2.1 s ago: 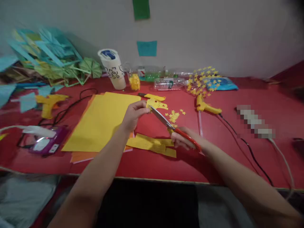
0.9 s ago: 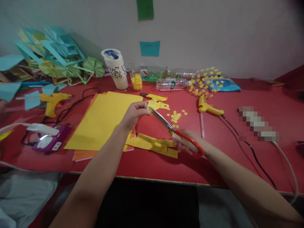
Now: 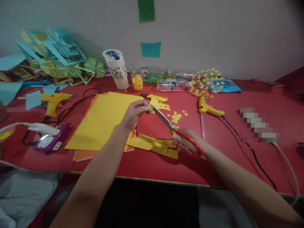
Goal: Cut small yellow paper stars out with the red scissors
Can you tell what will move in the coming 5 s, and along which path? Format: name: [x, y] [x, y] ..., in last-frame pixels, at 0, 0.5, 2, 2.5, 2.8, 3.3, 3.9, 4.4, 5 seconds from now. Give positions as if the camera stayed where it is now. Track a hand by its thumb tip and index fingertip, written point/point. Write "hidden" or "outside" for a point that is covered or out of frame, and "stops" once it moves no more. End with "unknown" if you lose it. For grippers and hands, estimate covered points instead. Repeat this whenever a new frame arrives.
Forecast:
red-handled scissors: [175, 129] [176, 131] [175, 130] [175, 128] [178, 124] [175, 127] [184, 120] [186, 120] [177, 128]
long yellow paper strip with star outlines: [155, 103] [156, 105] [155, 104] [153, 115] [149, 119] stops
small yellow paper star: hidden hidden hidden hidden hidden [171, 129] [174, 128] [175, 126] [154, 105]
left hand: [151, 108]/[148, 110] [148, 108]/[146, 109] [153, 112]/[149, 114] [152, 119]/[149, 120] [153, 120]/[150, 122] [168, 138]/[166, 137] [173, 131]/[171, 132] [175, 129]/[172, 132] [153, 107]/[153, 110]
right hand: [166, 136]/[178, 143] [171, 137]/[178, 145] [168, 135]/[178, 143] [171, 131]/[177, 142] [170, 130]/[177, 137] [168, 136]/[174, 136] [174, 129]/[178, 130] [173, 127]/[178, 129] [169, 136]/[178, 139]

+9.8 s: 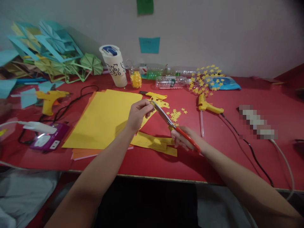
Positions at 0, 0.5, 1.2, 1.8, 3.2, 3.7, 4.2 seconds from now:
red-handled scissors: [175, 127] [174, 127] [181, 121] [192, 113] [195, 110] [183, 119] [177, 124]
long yellow paper strip with star outlines: [147, 118] [147, 118] [147, 118] [147, 118] [164, 124] [157, 117] [149, 118]
left hand: [152, 106]/[151, 112] [152, 106]/[151, 112] [155, 109]/[154, 114] [175, 122]/[172, 125] [167, 128]/[170, 125] [163, 109]/[161, 114] [156, 104]/[154, 108]
right hand: [167, 131]/[174, 140] [166, 132]/[176, 139] [172, 123]/[178, 132] [182, 113]/[184, 124] [181, 116]/[190, 124] [173, 124]/[181, 130] [169, 133]/[178, 136]

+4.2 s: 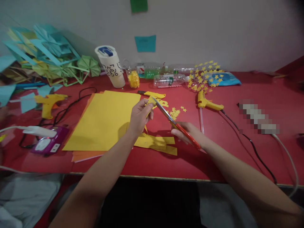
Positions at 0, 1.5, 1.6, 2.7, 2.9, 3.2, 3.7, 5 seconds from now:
long yellow paper strip with star outlines: [147, 118] [149, 119] [149, 119] [148, 118] [148, 118] [148, 118] [154, 120] [164, 124]

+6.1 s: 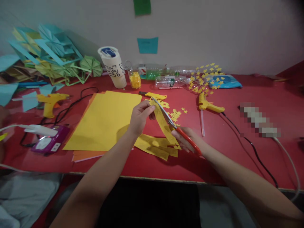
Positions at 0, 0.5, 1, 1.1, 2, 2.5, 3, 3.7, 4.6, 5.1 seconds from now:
long yellow paper strip with star outlines: [165, 125] [147, 122] [145, 108] [145, 107] [119, 104] [118, 100] [118, 98] [117, 96] [123, 118] [131, 127]
left hand: [154, 106]/[152, 112] [150, 104]/[148, 109] [147, 101]/[147, 104] [145, 100]/[144, 100] [149, 102]/[152, 109] [148, 102]/[151, 110] [147, 102]/[150, 111] [147, 102]/[149, 111] [150, 104]/[151, 114] [153, 103]/[155, 111]
right hand: [166, 133]/[180, 140] [169, 131]/[179, 139] [167, 131]/[178, 139] [168, 129]/[178, 139] [166, 130]/[177, 138] [165, 133]/[177, 139] [165, 134]/[177, 140] [165, 135]/[177, 139] [170, 132]/[176, 141] [165, 133]/[173, 141]

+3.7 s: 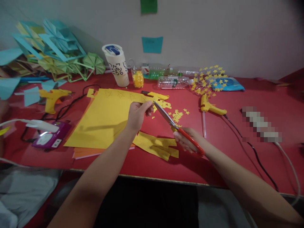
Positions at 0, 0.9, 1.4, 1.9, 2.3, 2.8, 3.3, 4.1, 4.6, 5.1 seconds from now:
long yellow paper strip with star outlines: [122, 94] [126, 116] [133, 125] [135, 126] [136, 127] [135, 126] [125, 100] [126, 78] [128, 76] [129, 75]
left hand: [151, 102]/[152, 110] [154, 103]/[154, 113] [156, 103]/[159, 110] unknown
right hand: [168, 135]/[179, 140] [173, 133]/[178, 141] [168, 133]/[175, 141] [166, 133]/[173, 141] [167, 132]/[175, 142] [167, 133]/[176, 141] [166, 134]/[177, 141] stops

